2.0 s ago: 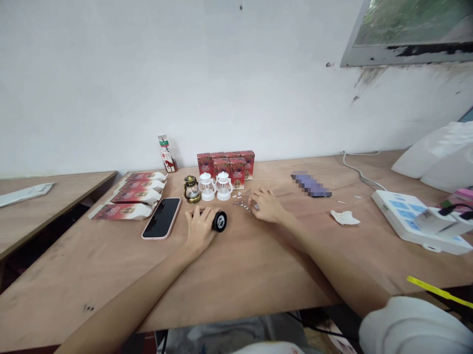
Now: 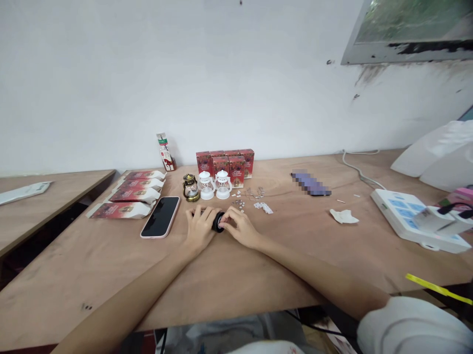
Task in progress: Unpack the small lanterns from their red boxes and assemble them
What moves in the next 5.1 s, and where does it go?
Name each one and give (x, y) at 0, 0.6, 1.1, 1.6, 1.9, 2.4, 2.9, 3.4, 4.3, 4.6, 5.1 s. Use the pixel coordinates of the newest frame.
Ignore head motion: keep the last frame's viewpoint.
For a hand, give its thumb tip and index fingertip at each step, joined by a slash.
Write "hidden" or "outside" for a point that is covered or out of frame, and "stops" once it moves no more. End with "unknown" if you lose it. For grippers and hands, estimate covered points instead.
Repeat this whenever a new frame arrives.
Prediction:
black lantern: (214, 220) (213, 218) (213, 218) (212, 216) (210, 215) (207, 215) (204, 212) (206, 213) (206, 213) (206, 213) (190, 204)
small silver button batteries: hidden hidden hidden hidden hidden (221, 231) (234, 222) (250, 206) hidden hidden hidden
left hand: (219, 220)/(220, 211) (218, 218)/(218, 209) (218, 218)/(218, 209) (215, 216)/(216, 208) (212, 216)/(214, 207) (214, 214)/(220, 209) (206, 211)/(213, 205) (208, 212)/(215, 209) (208, 212)/(215, 210) (208, 213)/(215, 210) (193, 206)/(199, 205)
right hand: (220, 223)/(223, 225) (220, 220)/(221, 223) (221, 220)/(221, 224) (226, 217)/(226, 219) (223, 219)/(226, 216) (222, 224)/(216, 227) (232, 213)/(228, 212) (253, 196)/(250, 195) (240, 200)/(241, 196) (231, 208)/(233, 203) (230, 207)/(231, 209)

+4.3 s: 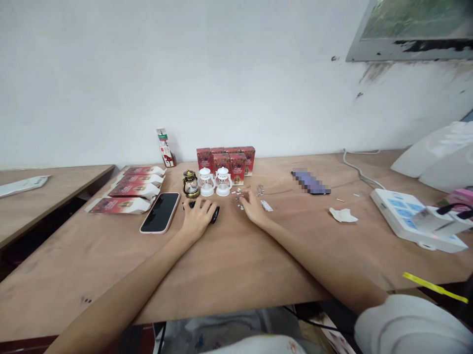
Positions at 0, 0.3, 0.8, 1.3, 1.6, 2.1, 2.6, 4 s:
black lantern: (205, 209) (205, 210) (189, 200) (186, 202) (187, 199) (192, 193) (189, 194) (186, 195)
left hand: (207, 209)/(215, 207) (207, 209)/(215, 207) (192, 202)/(199, 201) (189, 208)/(193, 200) (189, 203)/(198, 200) (201, 207)/(210, 206) (203, 215)/(204, 213) unknown
right hand: (239, 198)/(241, 193) (231, 206)/(233, 200) (230, 204)/(230, 206) (232, 207)/(232, 206) (234, 209)/(230, 203) (234, 212)/(233, 195) (240, 208)/(242, 191) (238, 169)/(238, 160)

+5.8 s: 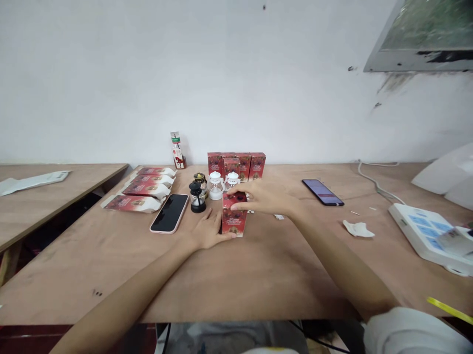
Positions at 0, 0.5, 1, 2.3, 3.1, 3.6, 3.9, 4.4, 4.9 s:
red lantern box: (234, 214) (235, 215) (236, 218) (237, 218) (237, 215) (238, 216) (239, 212) (249, 212) (252, 211)
shiny gold lantern: hidden hidden (237, 212) (240, 207) (241, 206) (239, 205) (240, 196) (250, 198) (255, 202)
right hand: (231, 207)/(227, 197) (233, 204)/(231, 197) (245, 187)/(227, 185) (238, 194)/(244, 197) (246, 200)/(246, 203) (242, 196)/(239, 201) (242, 181)/(242, 186) (250, 183)/(248, 189) (191, 265)/(189, 236)

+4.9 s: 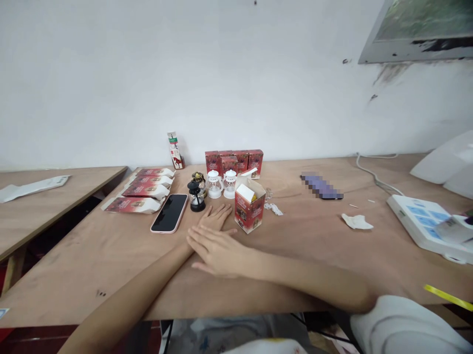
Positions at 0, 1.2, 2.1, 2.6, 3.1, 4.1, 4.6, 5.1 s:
right hand: (191, 263)/(189, 234) (190, 292)/(187, 246) (193, 287)/(186, 245) (193, 288)/(188, 245) (206, 239)/(196, 223) (262, 196)/(252, 201) (264, 198)/(249, 201) (263, 195)/(261, 202)

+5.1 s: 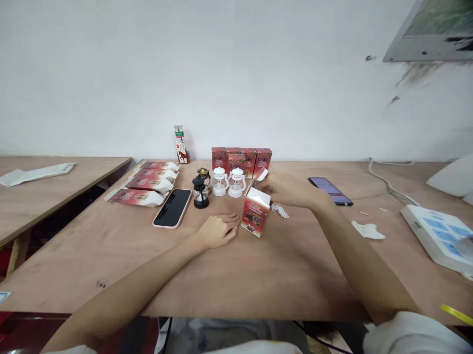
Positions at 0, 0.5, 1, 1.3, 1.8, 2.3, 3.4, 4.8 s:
red lantern box: (256, 212) (260, 205) (259, 200) (250, 214) (236, 195) (202, 185) (187, 174) (93, 207)
shiny gold lantern: hidden (265, 186) (264, 180) (251, 193) (291, 175) (246, 206) (247, 214) (247, 214)
left hand: (236, 228)/(242, 225) (236, 228)/(245, 221) (240, 234)/(238, 207) (244, 234)/(239, 206) (235, 217)/(224, 196) (224, 203)/(211, 189) (200, 183)/(200, 179) (101, 223)/(94, 218)
right hand: (271, 196)/(268, 203) (263, 170)/(268, 176) (266, 161)/(268, 170) (251, 171)/(256, 180) (305, 140)/(308, 145) (245, 186)/(249, 191) (228, 189)/(225, 210) (234, 198)/(237, 195)

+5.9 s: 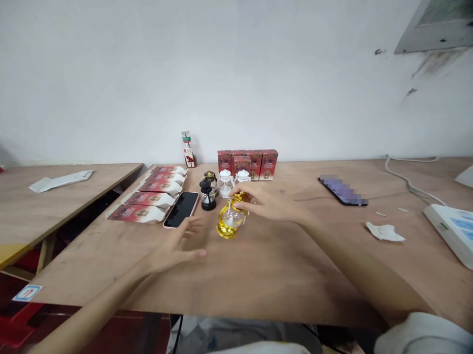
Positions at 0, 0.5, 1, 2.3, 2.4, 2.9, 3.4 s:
shiny gold lantern: (232, 216) (234, 204) (234, 204) (229, 208) (229, 207) (226, 204) (225, 202)
left hand: (200, 248)/(200, 220) (241, 222)/(235, 211) (231, 212)/(224, 209) (221, 202)/(218, 209) (220, 202)/(217, 209) (219, 201)/(215, 208) (218, 201)/(214, 207)
right hand: (236, 203)/(232, 200) (242, 215)/(247, 211) (255, 210)/(253, 212) (274, 190)/(274, 195) (271, 191)/(272, 196) (255, 214)/(252, 211) (261, 229)/(247, 227)

